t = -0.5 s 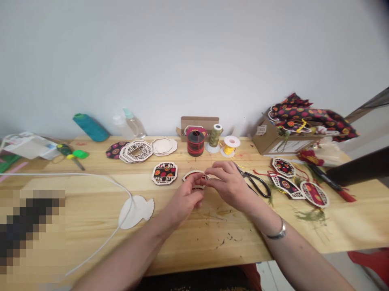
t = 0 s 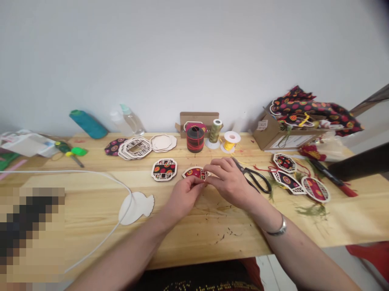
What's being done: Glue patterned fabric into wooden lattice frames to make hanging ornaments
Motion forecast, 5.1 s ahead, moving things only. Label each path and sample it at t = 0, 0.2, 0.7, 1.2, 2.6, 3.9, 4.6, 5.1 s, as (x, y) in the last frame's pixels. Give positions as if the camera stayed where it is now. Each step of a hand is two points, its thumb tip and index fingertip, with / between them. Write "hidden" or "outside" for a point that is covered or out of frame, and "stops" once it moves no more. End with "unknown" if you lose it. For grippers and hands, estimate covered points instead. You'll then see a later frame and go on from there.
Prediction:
black scissors: (253, 178) (253, 178) (245, 178) (246, 178) (220, 200) (249, 187) (248, 172) (248, 172)
thin olive thread: (205, 181) (204, 181) (204, 182) (204, 180) (199, 184) (190, 177) (196, 179) (189, 176)
left hand: (206, 183)/(207, 186) (206, 183)/(208, 184) (205, 181)/(206, 183) (207, 178)/(205, 180) (202, 181)/(203, 182) (193, 172)/(192, 177) (194, 175)/(194, 181) (193, 174)/(193, 181)
right hand: (208, 178)/(203, 179) (207, 179)/(203, 180) (250, 181)/(250, 180) (258, 185)/(254, 177) (215, 201)/(218, 211) (253, 190)/(260, 195) (213, 183)/(211, 187) (250, 56)/(240, 68)

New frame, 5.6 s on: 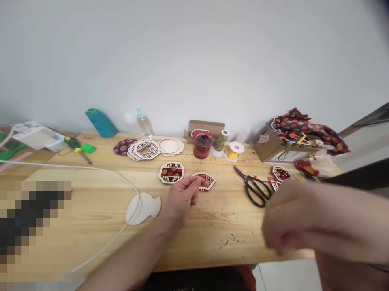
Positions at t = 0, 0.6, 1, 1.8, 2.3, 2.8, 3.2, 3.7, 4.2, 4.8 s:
thin olive thread: (201, 179) (212, 190) (213, 189) (211, 183) (212, 185) (208, 184) stops
left hand: (206, 179)/(205, 183) (216, 189)/(210, 196) (216, 189)/(209, 196) (210, 184)/(207, 191) (211, 188)/(209, 196) (208, 183)/(207, 186) (210, 183)/(206, 189) stops
right hand: (247, 239)/(257, 256) (218, 191)/(219, 197) (217, 185)/(217, 190) (215, 179)/(216, 184) (215, 178)/(215, 181) (216, 198)/(217, 197) (205, 187)/(206, 187) (205, 184)/(207, 183) (208, 185)/(205, 179) (208, 185)/(208, 184)

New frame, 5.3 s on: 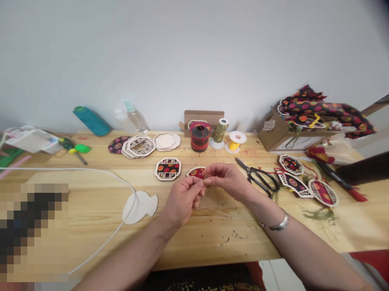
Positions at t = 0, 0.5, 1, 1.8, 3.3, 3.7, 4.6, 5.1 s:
thin olive thread: (204, 181) (206, 180) (207, 179) (207, 177) (206, 168) (209, 166) (210, 184) (211, 189)
left hand: (209, 180)/(205, 188) (208, 180)/(209, 185) (209, 180)/(211, 184) (208, 181)/(209, 181) (190, 172)/(188, 172) (191, 173)/(188, 173) (211, 183)/(216, 181) (217, 190)/(217, 185)
right hand: (204, 182)/(202, 177) (205, 179)/(208, 181) (207, 175)/(208, 180) (209, 168)/(205, 173) (220, 165)/(221, 170) (226, 160)/(228, 165) (215, 187)/(213, 195) (214, 187)/(212, 195)

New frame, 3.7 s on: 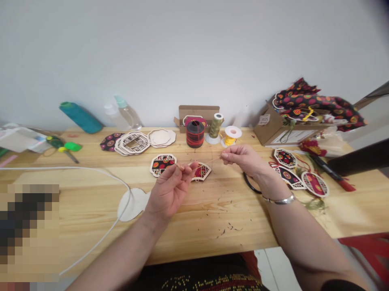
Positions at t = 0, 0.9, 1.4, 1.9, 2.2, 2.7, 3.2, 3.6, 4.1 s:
black scissors: (250, 183) (250, 183) (250, 183) (250, 183) (250, 183) (250, 183) (249, 172) (249, 173) (245, 213)
thin olive thread: (204, 162) (205, 180) (207, 184) (208, 182) (208, 182) (205, 184) stops
left hand: (184, 169)/(182, 169) (206, 178)/(211, 177) (212, 185)/(212, 181) (210, 186)/(211, 185) (210, 184)/(210, 187) (208, 182)/(208, 184) stops
right hand: (221, 155)/(223, 160) (210, 183)/(208, 190) (209, 183)/(207, 190) (212, 177)/(209, 182) (213, 174)/(209, 179) (234, 165)/(232, 165) (255, 181)/(252, 171) (261, 181)/(256, 172) (236, 224)/(250, 221)

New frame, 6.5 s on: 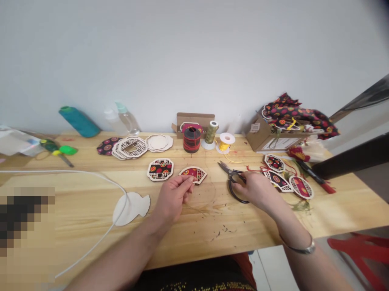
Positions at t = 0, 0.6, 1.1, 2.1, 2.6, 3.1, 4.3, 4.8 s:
black scissors: (235, 179) (242, 177) stops
white spool of yellow cord: (225, 143) (224, 143) (241, 140) stops
left hand: (198, 178)/(195, 181) (197, 178)/(195, 183) (197, 178)/(195, 183) (202, 181)/(200, 187) (203, 181)/(201, 188) (201, 180)/(201, 185) (203, 181)/(199, 189) (200, 180)/(198, 185)
right hand: (236, 183)/(242, 187) (227, 142)/(221, 134) (241, 139)/(240, 133) (198, 183)/(195, 177) (200, 178)/(200, 183) (201, 177)/(202, 184) (198, 180)/(200, 182) (219, 169)/(218, 174)

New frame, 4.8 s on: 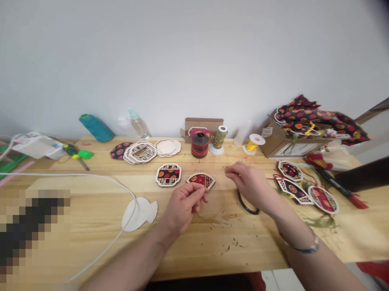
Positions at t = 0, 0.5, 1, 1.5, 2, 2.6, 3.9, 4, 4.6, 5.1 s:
black scissors: (244, 198) (246, 184) (254, 176) stops
thin olive thread: (207, 188) (206, 195) (204, 192) (203, 188) (200, 185) (202, 189) (202, 184) (202, 183) (198, 184) (200, 189)
left hand: (208, 188)/(207, 193) (205, 199)/(202, 203) (204, 191)/(202, 194) (201, 185)/(199, 188) (199, 185)/(197, 187) (199, 183)/(197, 187) (197, 183)/(195, 186) (197, 183)/(194, 186) (198, 182)/(195, 185) (201, 186)/(200, 188)
right hand: (229, 176)/(227, 181) (252, 189)/(252, 185) (221, 211)/(222, 217) (225, 182)/(224, 189) (221, 168)/(221, 172) (218, 195)/(214, 199) (218, 181)/(217, 184) (219, 178)/(219, 182) (249, 69)/(250, 74) (266, 131)/(270, 144)

